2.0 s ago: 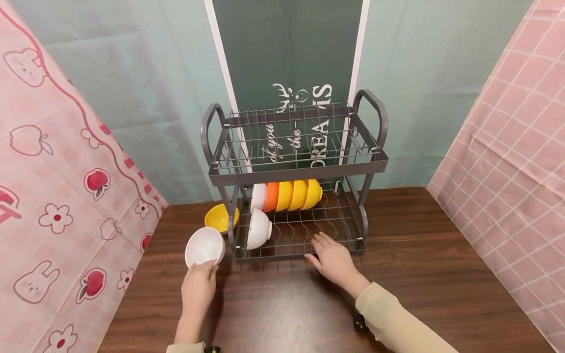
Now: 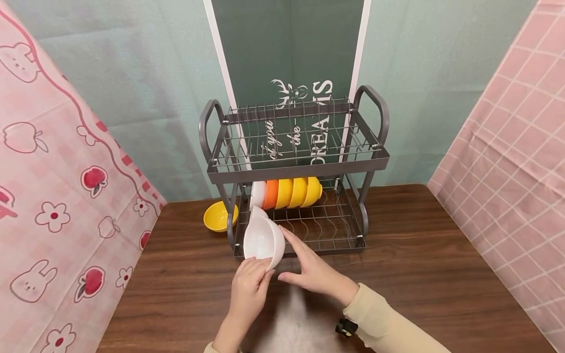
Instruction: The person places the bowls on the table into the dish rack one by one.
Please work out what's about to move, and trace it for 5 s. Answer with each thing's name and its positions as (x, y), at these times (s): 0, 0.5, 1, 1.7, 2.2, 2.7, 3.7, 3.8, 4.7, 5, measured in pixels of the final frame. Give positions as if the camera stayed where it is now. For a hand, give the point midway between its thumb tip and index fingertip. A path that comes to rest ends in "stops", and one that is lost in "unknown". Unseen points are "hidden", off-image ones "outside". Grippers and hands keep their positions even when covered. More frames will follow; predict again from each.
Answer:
white bowl: (264, 243) (274, 249) (281, 251) (287, 238) (289, 231) (281, 228) (272, 224) stops
left hand: (280, 269) (290, 277) (295, 282) (283, 259) (272, 262) stops
right hand: (284, 255) (288, 252) (291, 254) (294, 239) (294, 231) (283, 227) (271, 222) stops

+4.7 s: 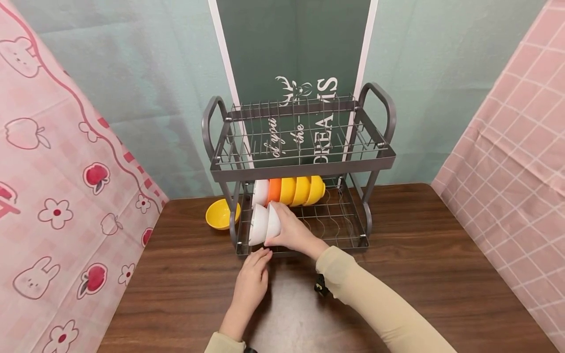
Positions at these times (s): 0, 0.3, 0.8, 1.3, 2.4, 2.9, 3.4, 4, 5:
left hand: (273, 261) (272, 261) (273, 261) (273, 261) (236, 255) (223, 230) (234, 223) (231, 232) (227, 232)
right hand: (272, 224) (272, 224) (276, 223) (298, 228) (308, 248) stops

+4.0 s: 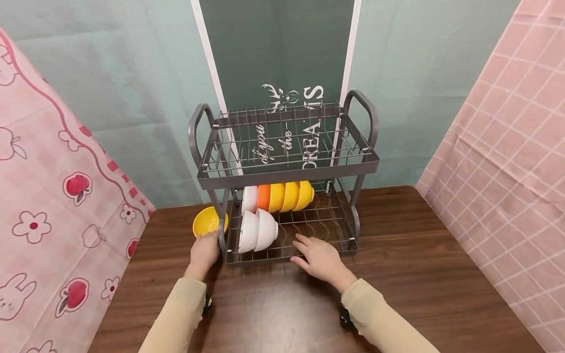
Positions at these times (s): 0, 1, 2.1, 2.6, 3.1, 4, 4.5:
yellow bowl: (210, 222) (202, 223) (194, 221) (199, 224) (220, 228) (274, 242) (288, 245)
left hand: (220, 240) (216, 241) (210, 242) (217, 245) (235, 250) (286, 265) (297, 270)

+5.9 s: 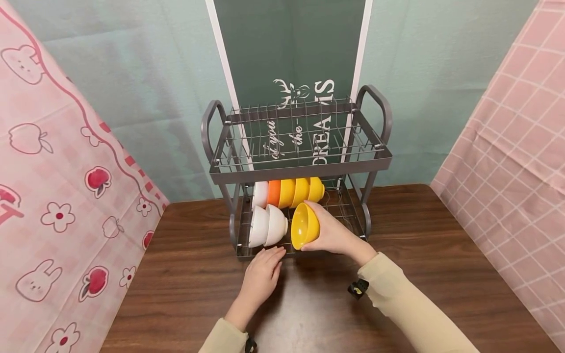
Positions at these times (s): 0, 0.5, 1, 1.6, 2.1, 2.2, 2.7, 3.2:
yellow bowl: (305, 226) (299, 226) (294, 222) (292, 221) stops
right hand: (309, 226) (301, 225) (294, 222) (292, 222) (287, 222) stops

